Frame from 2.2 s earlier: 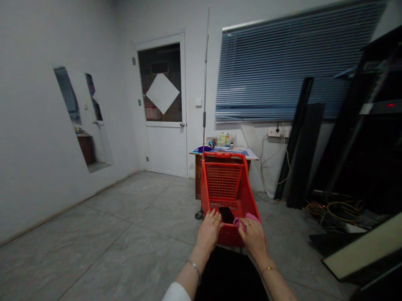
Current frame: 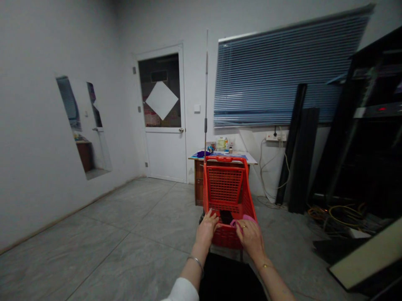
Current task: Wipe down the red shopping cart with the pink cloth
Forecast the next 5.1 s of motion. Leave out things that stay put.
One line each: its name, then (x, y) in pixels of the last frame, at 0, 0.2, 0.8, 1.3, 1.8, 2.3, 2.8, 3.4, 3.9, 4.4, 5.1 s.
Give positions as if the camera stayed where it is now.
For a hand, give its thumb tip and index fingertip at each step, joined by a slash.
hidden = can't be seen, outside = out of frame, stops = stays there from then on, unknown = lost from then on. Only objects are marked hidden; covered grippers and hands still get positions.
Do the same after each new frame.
right hand: (239, 225)/(236, 224) (241, 224)/(240, 224) (241, 223)/(240, 221) (243, 224)/(242, 220) (238, 224)/(236, 220) (230, 223)/(228, 218) (230, 222)/(229, 218) (230, 223)/(228, 218) (237, 223)/(235, 219) stops

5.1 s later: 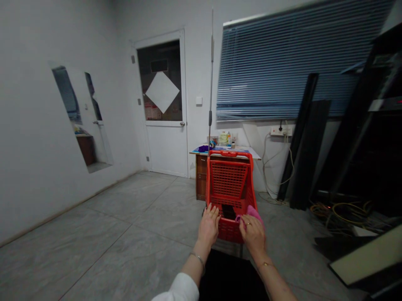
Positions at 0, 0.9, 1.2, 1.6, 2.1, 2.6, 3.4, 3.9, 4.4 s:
pink cloth: (251, 213) (240, 214) (250, 213) (240, 215) (247, 214) (251, 212) (247, 214) (253, 211) (249, 213)
right hand: (242, 222)/(240, 216) (229, 219)/(227, 214) (243, 221)/(240, 217) (229, 220)/(226, 214) (236, 220)/(233, 215) (243, 222)/(241, 216) (236, 220)/(233, 215) (249, 222)/(247, 218) (243, 221)/(240, 216)

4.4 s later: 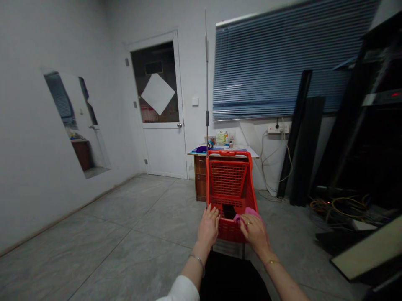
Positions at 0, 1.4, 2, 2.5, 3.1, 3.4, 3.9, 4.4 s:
red shopping cart: (231, 195) (229, 197) (240, 195) (247, 199) (244, 198) (245, 200) (248, 204) (259, 212)
pink cloth: (248, 213) (246, 215) (234, 217) (240, 219) (236, 220) (228, 213) (240, 216) (233, 218)
left hand: (218, 217)/(220, 211) (214, 215)/(213, 210) (215, 211)/(215, 206) (219, 211)/(219, 206) (216, 211)/(217, 205) (207, 208)/(209, 205) (200, 212)/(204, 204) (213, 215)/(214, 211)
right hand: (242, 221)/(239, 217) (240, 221)/(239, 223) (226, 221)/(223, 223) (241, 219)/(238, 221) (237, 215)/(237, 220) (217, 217)/(221, 220) (238, 208)/(239, 211) (230, 213)/(234, 215)

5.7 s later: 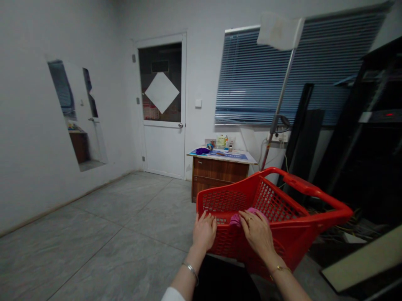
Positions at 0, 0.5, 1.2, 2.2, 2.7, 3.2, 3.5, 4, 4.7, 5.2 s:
pink cloth: (245, 216) (244, 219) (227, 222) (235, 226) (236, 217) hidden hidden hidden (257, 220) hidden
right hand: (243, 219)/(239, 213) (245, 220)/(243, 215) (234, 225)/(230, 220) (231, 225)/(233, 218) (228, 222)/(225, 217) (231, 218)/(230, 216) (230, 220)/(229, 217) (240, 218)/(238, 213) (255, 219)/(257, 213) (238, 219)/(236, 217)

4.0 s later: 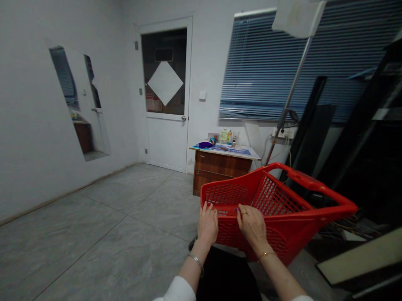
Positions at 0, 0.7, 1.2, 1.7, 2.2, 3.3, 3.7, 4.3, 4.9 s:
pink cloth: hidden (258, 214) hidden hidden hidden (289, 205) (252, 209) (285, 205) (259, 206)
left hand: (215, 213)/(217, 210) (215, 213)/(217, 210) (214, 213)/(216, 209) (216, 213)/(217, 208) (213, 214)/(215, 209) (213, 214)/(214, 209) (212, 214)/(215, 210) (212, 213)/(214, 208) (223, 216)/(226, 209)
right hand: (241, 212)/(240, 207) (257, 213)/(259, 208) (240, 212)/(238, 210) (241, 213)/(239, 210) (266, 211)/(265, 209) (285, 207)/(286, 207) (245, 212)/(244, 212) (278, 208)/(279, 207) (254, 212)/(252, 209)

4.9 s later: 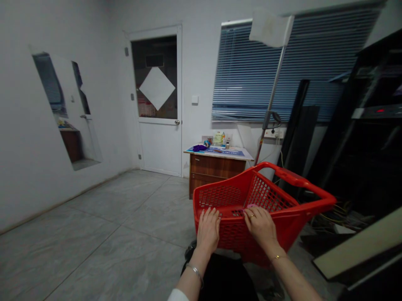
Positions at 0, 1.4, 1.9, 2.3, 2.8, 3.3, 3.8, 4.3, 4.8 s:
pink cloth: (251, 207) (280, 202) (280, 212) (239, 210) (265, 209) (264, 208) (253, 211) (277, 207) (241, 212)
left hand: (217, 220)/(220, 212) (217, 220)/(220, 213) (209, 216)/(213, 211) (209, 218)/(213, 213) (213, 221)/(217, 214) (212, 220)/(215, 213) (215, 222)/(218, 215) stops
right hand: (247, 213)/(245, 211) (270, 205)/(273, 208) (256, 207)/(259, 213) (232, 214)/(233, 215) (258, 210)/(260, 211) (257, 212)/(257, 210) (249, 212)/(249, 211) (269, 209)/(270, 208) (236, 216)/(235, 214)

